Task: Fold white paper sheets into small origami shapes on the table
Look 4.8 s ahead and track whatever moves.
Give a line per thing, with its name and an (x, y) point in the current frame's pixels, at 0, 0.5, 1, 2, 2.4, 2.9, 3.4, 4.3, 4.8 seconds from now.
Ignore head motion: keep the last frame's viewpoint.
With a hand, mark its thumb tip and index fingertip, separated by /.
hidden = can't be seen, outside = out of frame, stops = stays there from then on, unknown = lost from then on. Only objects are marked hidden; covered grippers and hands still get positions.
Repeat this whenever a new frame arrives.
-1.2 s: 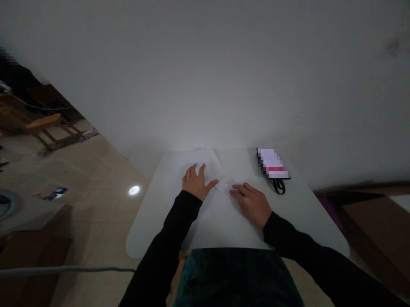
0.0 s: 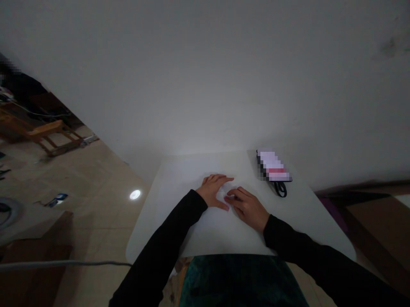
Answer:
left hand: (230, 209)/(233, 178) (211, 179)/(214, 168) (223, 208)/(219, 171) (225, 199)/(222, 183) (224, 199)/(222, 183) (223, 198)/(221, 183) (226, 197)/(225, 184) (230, 202)/(225, 181) (232, 211)/(231, 193)
right hand: (234, 203)/(225, 201) (234, 203)/(225, 201) (232, 200)/(225, 203) (233, 192)/(234, 182) (233, 193)/(234, 181) (239, 185)/(235, 183) (237, 188)/(232, 183) (230, 194)/(233, 189) (233, 194)/(233, 195)

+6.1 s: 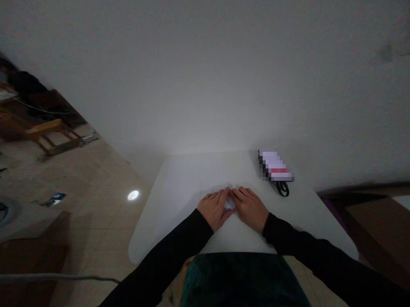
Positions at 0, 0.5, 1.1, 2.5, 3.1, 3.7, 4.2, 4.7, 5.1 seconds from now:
folded white paper sheet: (229, 202) (231, 200) (231, 196) (219, 186) (223, 188) (224, 175) (219, 168) (220, 171) (229, 203)
left hand: (234, 212)/(230, 191) (230, 208)/(216, 195) (215, 200)/(227, 186) (210, 183)/(216, 180) (221, 189)/(220, 186) (218, 181)/(212, 185) (217, 176)/(217, 179) (217, 175)/(221, 176) (226, 198)/(222, 179)
right hand: (236, 203)/(228, 193) (254, 205)/(245, 195) (254, 204)/(247, 195) (230, 186)/(224, 185) (230, 188)/(228, 186) (237, 178)/(238, 179) (227, 182)/(226, 176) (230, 182)/(229, 182) (239, 202)/(233, 197)

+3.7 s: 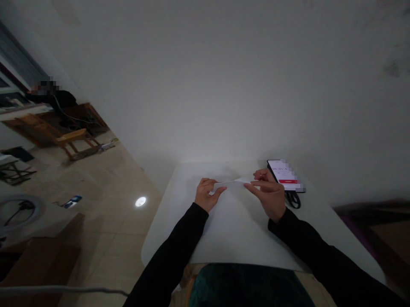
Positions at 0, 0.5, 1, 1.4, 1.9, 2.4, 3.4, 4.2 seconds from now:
folded white paper sheet: (234, 182) (229, 175) (230, 178) (239, 210) (238, 203) (241, 206) stops
left hand: (227, 188)/(222, 192) (227, 183)/(227, 186) (227, 182)/(230, 183) (236, 205)/(232, 187) (236, 201)/(234, 196) (243, 219)/(241, 194) (242, 215)/(242, 202) (244, 215)/(240, 200)
right hand: (246, 185)/(247, 186) (236, 189)/(236, 184) (239, 189)/(239, 189) (249, 210)/(243, 205) (242, 196)/(242, 196) (244, 197)/(243, 197) (248, 208)/(238, 204) (247, 209)/(235, 202)

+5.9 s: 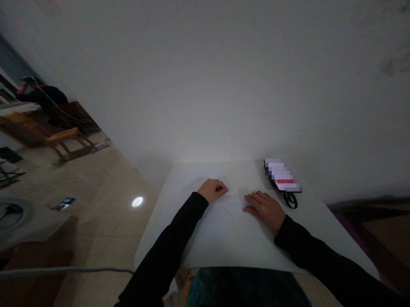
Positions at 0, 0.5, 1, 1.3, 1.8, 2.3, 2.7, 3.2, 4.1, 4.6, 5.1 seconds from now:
folded white paper sheet: (233, 204) (231, 201) (235, 177) (226, 184) (234, 194) (233, 186) (234, 183) (235, 181) (234, 181) (239, 186) (237, 186)
left hand: (229, 190)/(226, 192) (224, 181)/(226, 187) (211, 169)/(217, 167) (223, 177)/(225, 183) (232, 191)/(235, 192) (234, 191)/(228, 184) (232, 189)/(230, 187) (231, 186)/(229, 185) (234, 188)/(233, 188) (237, 193)/(236, 187) (238, 191)/(240, 189)
right hand: (244, 208)/(245, 199) (238, 211)/(241, 197) (240, 185)/(244, 194) (234, 192)/(228, 195) (241, 195)/(241, 190) (246, 187)/(247, 183) (245, 188)/(243, 181) (249, 185)/(245, 182) (244, 190)/(244, 184) stops

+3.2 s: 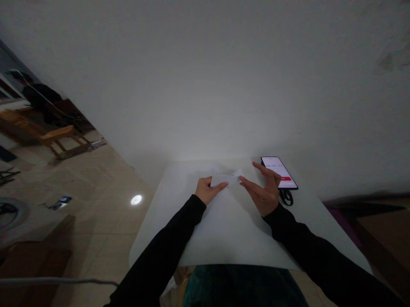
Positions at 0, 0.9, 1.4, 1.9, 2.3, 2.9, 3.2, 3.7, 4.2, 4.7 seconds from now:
folded white paper sheet: (231, 179) (230, 179) (234, 184) (232, 184) (233, 185) (232, 187) (233, 186) (235, 185) (233, 185) (231, 185)
left hand: (227, 184)/(225, 183) (229, 186)/(229, 186) (232, 191)/(232, 185) (233, 189)/(235, 187) (234, 190)/(235, 187) (232, 190)/(233, 187) (232, 190)/(234, 189) (232, 191)/(232, 188) (231, 191)/(233, 189) (229, 187)/(230, 182)
right hand: (245, 183)/(241, 179) (239, 188)/(239, 182) (239, 189)/(238, 184) (241, 188)/(237, 182) (240, 189)/(238, 181) (238, 192)/(233, 183) (238, 191)/(235, 185) stops

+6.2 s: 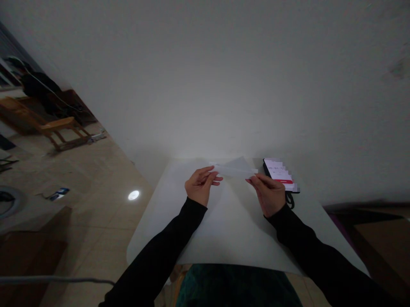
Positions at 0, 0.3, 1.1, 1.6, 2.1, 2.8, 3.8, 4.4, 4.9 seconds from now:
folded white paper sheet: (236, 169) (234, 168) (235, 168) (234, 172) (235, 177) (235, 179) (233, 171) (228, 176) (219, 181)
left hand: (217, 173)/(212, 168) (213, 171)/(205, 163) (215, 171)/(212, 166) (217, 175)/(218, 176) (217, 180)/(217, 177) (214, 178)/(218, 183) (214, 170)/(198, 159) (208, 173)/(215, 168) (226, 179)/(235, 179)
right hand: (253, 179)/(254, 175) (253, 179)/(254, 176) (252, 178)/(253, 174) (253, 177)/(253, 174) (256, 180)/(253, 177) (253, 180)/(251, 177) (250, 180)/(258, 170) (244, 184)/(246, 179) (243, 186)/(240, 184)

